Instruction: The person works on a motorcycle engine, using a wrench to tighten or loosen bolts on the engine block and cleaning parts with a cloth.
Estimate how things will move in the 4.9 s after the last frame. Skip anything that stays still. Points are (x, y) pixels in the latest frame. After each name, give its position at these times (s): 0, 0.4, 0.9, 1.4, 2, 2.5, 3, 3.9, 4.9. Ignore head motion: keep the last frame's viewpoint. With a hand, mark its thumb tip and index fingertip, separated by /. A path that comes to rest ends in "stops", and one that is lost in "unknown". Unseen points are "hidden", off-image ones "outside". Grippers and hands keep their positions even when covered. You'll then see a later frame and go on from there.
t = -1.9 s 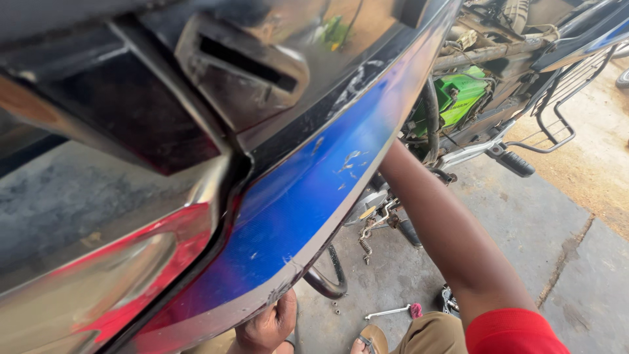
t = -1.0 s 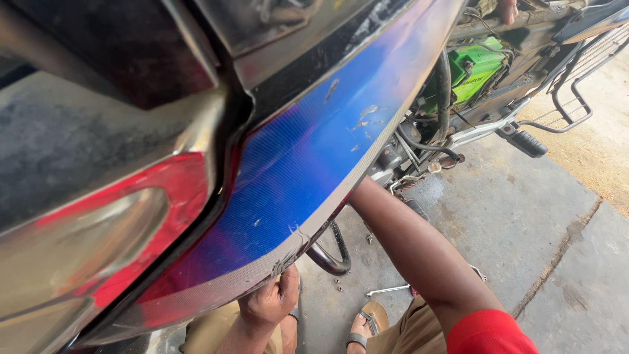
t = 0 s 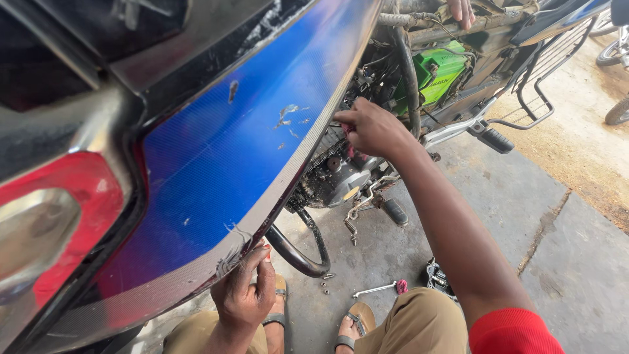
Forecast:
pink cleaning cloth: (349, 138) hidden hidden hidden hidden (339, 172) (334, 110) (381, 255) hidden
left hand: (262, 255)/(265, 246) (263, 255)/(266, 246) (264, 258)/(265, 248) (268, 264)/(265, 253) (267, 260)/(263, 250) (253, 262)/(256, 256) (265, 254)/(268, 248) (244, 269)/(244, 257) (319, 158)/(312, 149)
right hand: (350, 135)/(338, 118) (361, 102)/(367, 82) (326, 111)/(322, 107) (358, 88)/(364, 74) (307, 111)/(303, 103) (348, 169)/(346, 172) (346, 113)/(337, 107) (385, 257)/(384, 247) (329, 314)/(327, 303)

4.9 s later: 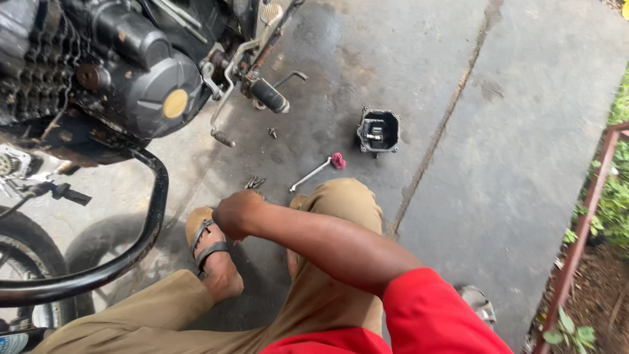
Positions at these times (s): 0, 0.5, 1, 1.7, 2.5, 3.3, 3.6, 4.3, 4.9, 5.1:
pink cleaning cloth: hidden hidden (233, 180) (177, 55) (172, 38) (150, 26) (140, 29) (108, 12) (117, 27) (116, 30)
left hand: (81, 38)/(64, 21) (54, 48)/(27, 38) outside (5, 44)/(42, 31) (2, 1)/outside outside outside outside/(26, 5) outside/(25, 58) (17, 80)/(66, 70)
right hand: (243, 238)/(241, 225) (247, 240)/(246, 229) (221, 195)/(237, 186) outside outside outside outside outside outside outside

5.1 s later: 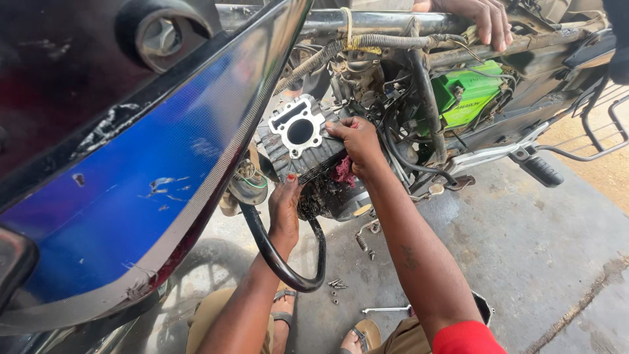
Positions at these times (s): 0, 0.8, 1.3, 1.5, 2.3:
finned metal engine cylinder block: (301, 142) (313, 129) stops
left hand: (288, 177)/(296, 174) (292, 164)/(298, 159) (294, 164)/(299, 160) (285, 164)/(292, 169) (287, 159)/(292, 162)
right hand: (331, 123)/(335, 123) (343, 113)/(345, 116) (347, 112)/(350, 117) (343, 114)/(344, 119) (348, 117)/(346, 124)

